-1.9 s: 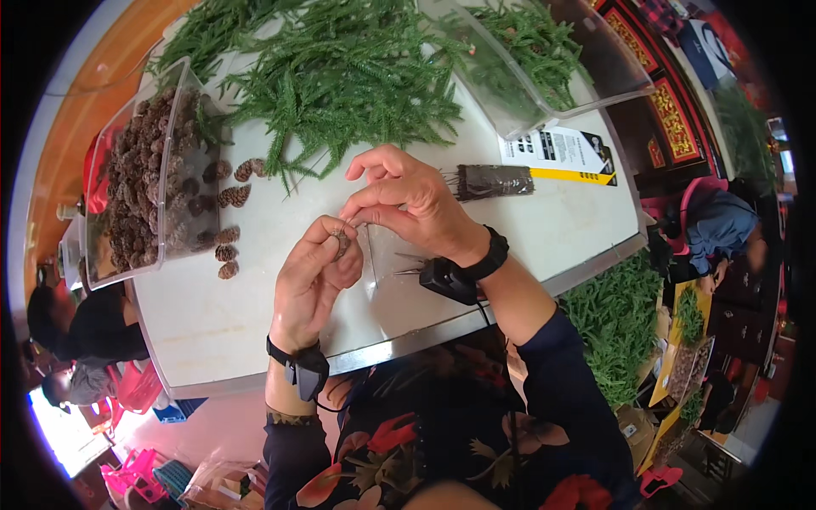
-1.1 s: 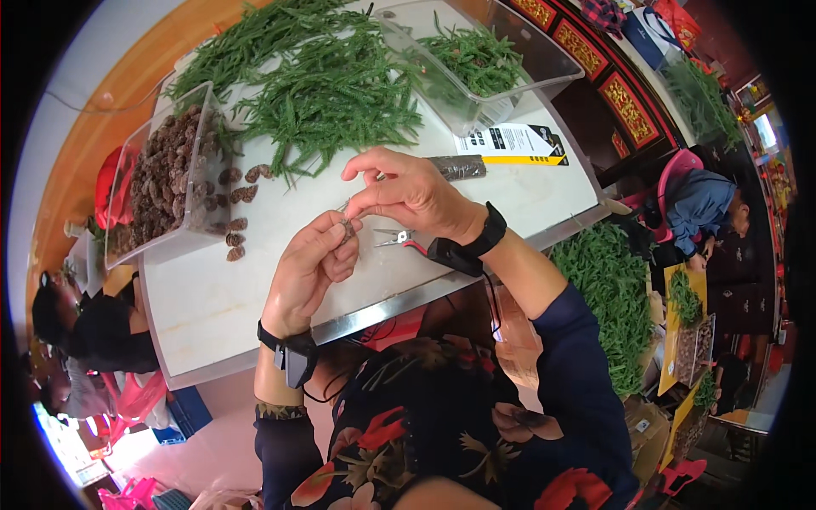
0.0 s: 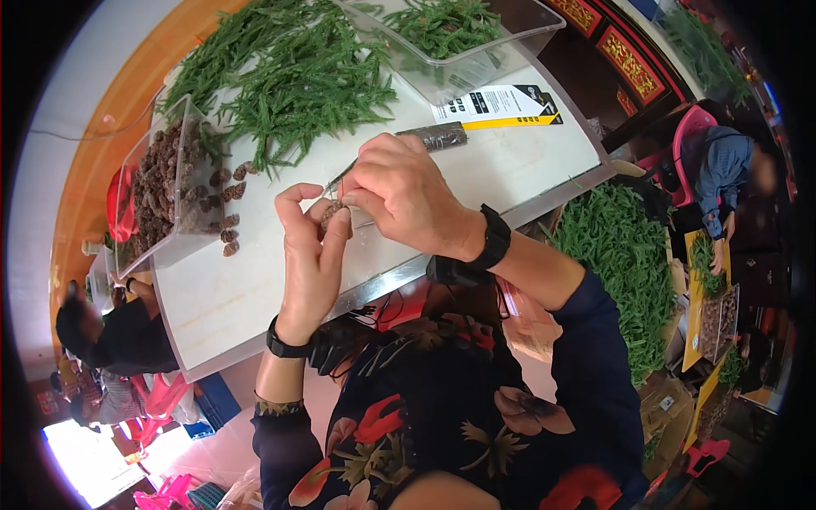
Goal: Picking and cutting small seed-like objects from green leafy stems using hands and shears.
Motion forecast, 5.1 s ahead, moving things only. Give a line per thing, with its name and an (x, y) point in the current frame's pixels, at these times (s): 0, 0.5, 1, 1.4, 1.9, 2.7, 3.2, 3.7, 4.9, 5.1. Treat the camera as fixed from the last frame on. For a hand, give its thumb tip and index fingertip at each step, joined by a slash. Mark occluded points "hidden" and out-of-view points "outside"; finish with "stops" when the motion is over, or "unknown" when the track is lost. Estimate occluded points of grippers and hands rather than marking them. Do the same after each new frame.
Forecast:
small brown pine cone with thin wire: (333, 214) (297, 232) (270, 263) (235, 262) (239, 255) (322, 219) (290, 232) hidden (104, 82) (120, 63)
green conifer sprig: hidden hidden hidden hidden hidden hidden hidden (54, 140) (118, 52) (123, 35)
left hand: (342, 212)/(323, 190) (296, 231)/(284, 204) (271, 265)/(261, 232) (237, 265)/(221, 241) (241, 254)/(225, 234) (207, 218)/(208, 210) (202, 133)/(193, 119) (57, 155)/(66, 144) (114, 87)/(108, 61) (124, 69)/(116, 51)
right hand: (350, 202)/(348, 195) (323, 204)/(297, 188) (270, 256)/(265, 252) (242, 222)/(243, 217) (237, 242)/(237, 247) (316, 199)/(315, 205) (288, 205)/(282, 213) unknown

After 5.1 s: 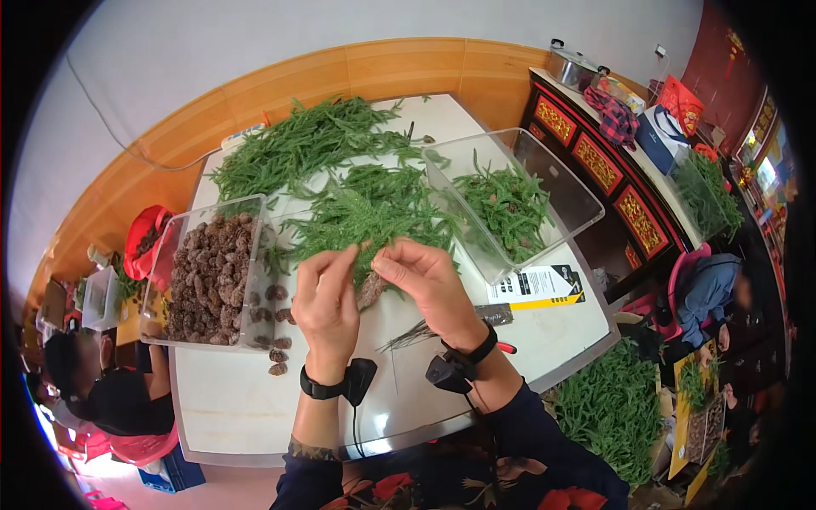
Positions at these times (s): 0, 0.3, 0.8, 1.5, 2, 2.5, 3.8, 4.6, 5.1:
small brown pine cone with thin wire: (371, 289) (389, 305) (395, 286) hidden hidden hidden hidden hidden hidden
green conifer sprig: (357, 229) (352, 254) (355, 266) (363, 270) (387, 268) (386, 271) (364, 276) (358, 276) (334, 281)
left hand: (345, 273)/(347, 249) (318, 272)/(314, 248) (344, 275)/(338, 258) (351, 271)/(343, 259) (380, 265)/(372, 258) (373, 264)/(373, 256) (353, 266)/(350, 261) (349, 268)/(348, 271) (332, 268)/(333, 272)
right hand: (379, 265)/(374, 274) (387, 290)/(387, 293) (393, 274)/(395, 273) (378, 275)/(385, 271) (400, 265)/(406, 263) (401, 269)/(405, 256) (385, 274)/(375, 261) unknown

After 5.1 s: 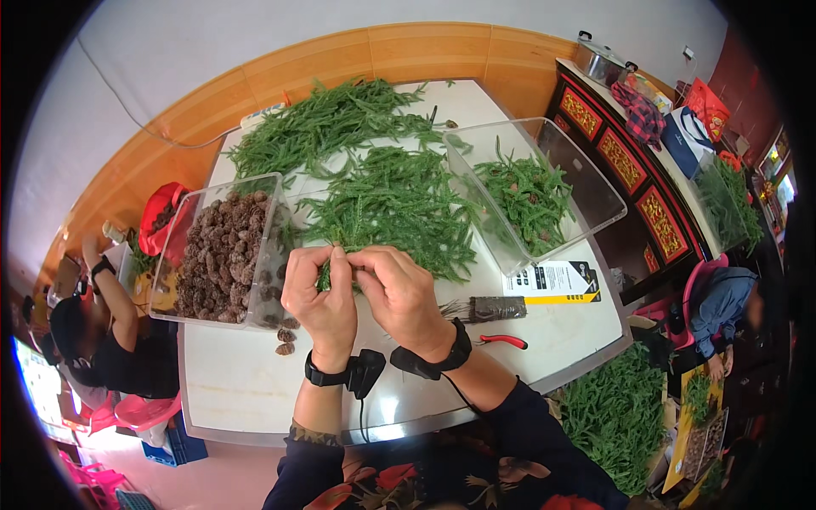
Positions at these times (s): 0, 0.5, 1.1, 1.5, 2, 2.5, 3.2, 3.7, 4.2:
small brown pine cone with thin wire: hidden (395, 350) (409, 480) outside outside hidden hidden hidden hidden
green conifer sprig: (334, 265) (401, 352) (418, 475) outside outside outside (409, 509) outside (402, 509)
red and black needle-nose pliers: (497, 340) (493, 389) (488, 423) (477, 446) outside outside outside outside (416, 508)
left hand: (333, 251)/(333, 256) (374, 335)/(374, 337) (399, 469)/(401, 469) (384, 509)/outside outside outside/(401, 509) (401, 498)/(401, 495) (392, 498)/(394, 497) (385, 496)/(388, 497)
right hand: (361, 273)/(357, 257) (457, 352)/(462, 325) (501, 440)/(504, 408) (493, 445)/(497, 430) outside (401, 508)/(408, 499) (410, 501)/(418, 493) (406, 503)/(411, 497) (408, 496)/(410, 486)

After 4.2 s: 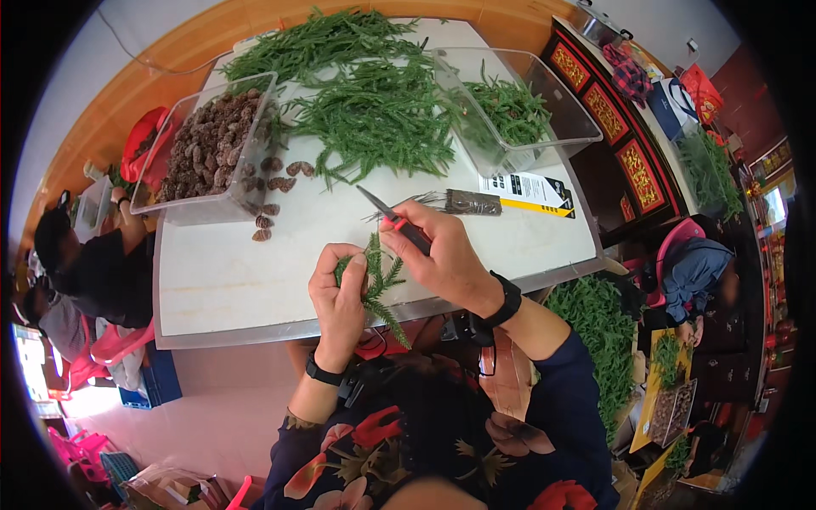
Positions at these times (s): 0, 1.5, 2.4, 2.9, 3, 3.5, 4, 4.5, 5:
green conifer sprig: (376, 283) (366, 295) (364, 302) (365, 299) (368, 299) (371, 316) (371, 305) (365, 299) (365, 327)
red and black needle-nose pliers: (398, 222) (371, 240) (395, 249) (406, 254) (406, 253) (401, 257) (401, 255) (398, 250) (395, 261)
left hand: (358, 256)/(361, 258) (361, 267)/(359, 273) (352, 274)/(351, 272) (351, 270)/(349, 268) (355, 271)/(353, 270) (360, 283)/(362, 275) (365, 283)/(363, 275) (356, 269)/(354, 270) (353, 291)/(361, 287)
right hand: (387, 237)/(389, 226) (367, 258)/(372, 256) (412, 260)/(399, 238) (427, 261)/(415, 240) (429, 262)/(416, 241) (418, 259)/(406, 245) (419, 260)/(414, 248) (425, 255)/(414, 238) (414, 264)/(392, 247)

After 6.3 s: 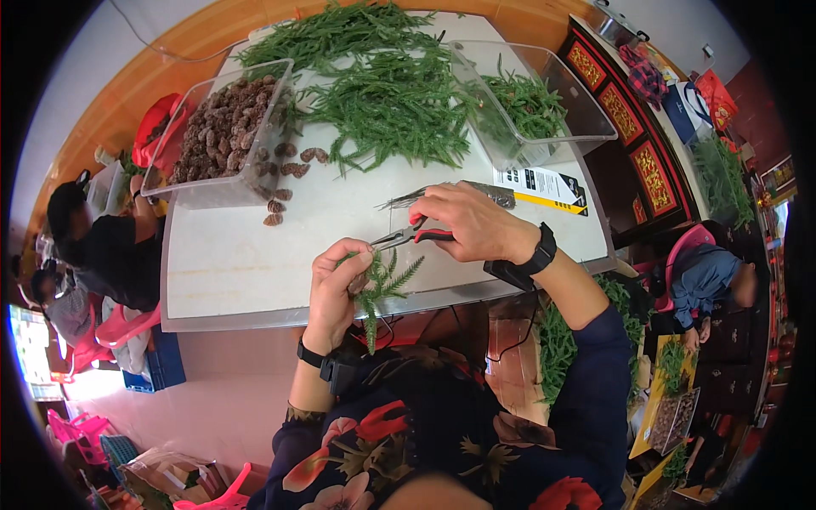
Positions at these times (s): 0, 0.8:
small brown pine cone with thin wire: (357, 282) (367, 300)
green conifer sprig: (377, 286) (381, 315)
left hand: (364, 254)/(366, 255) (382, 281)/(378, 287)

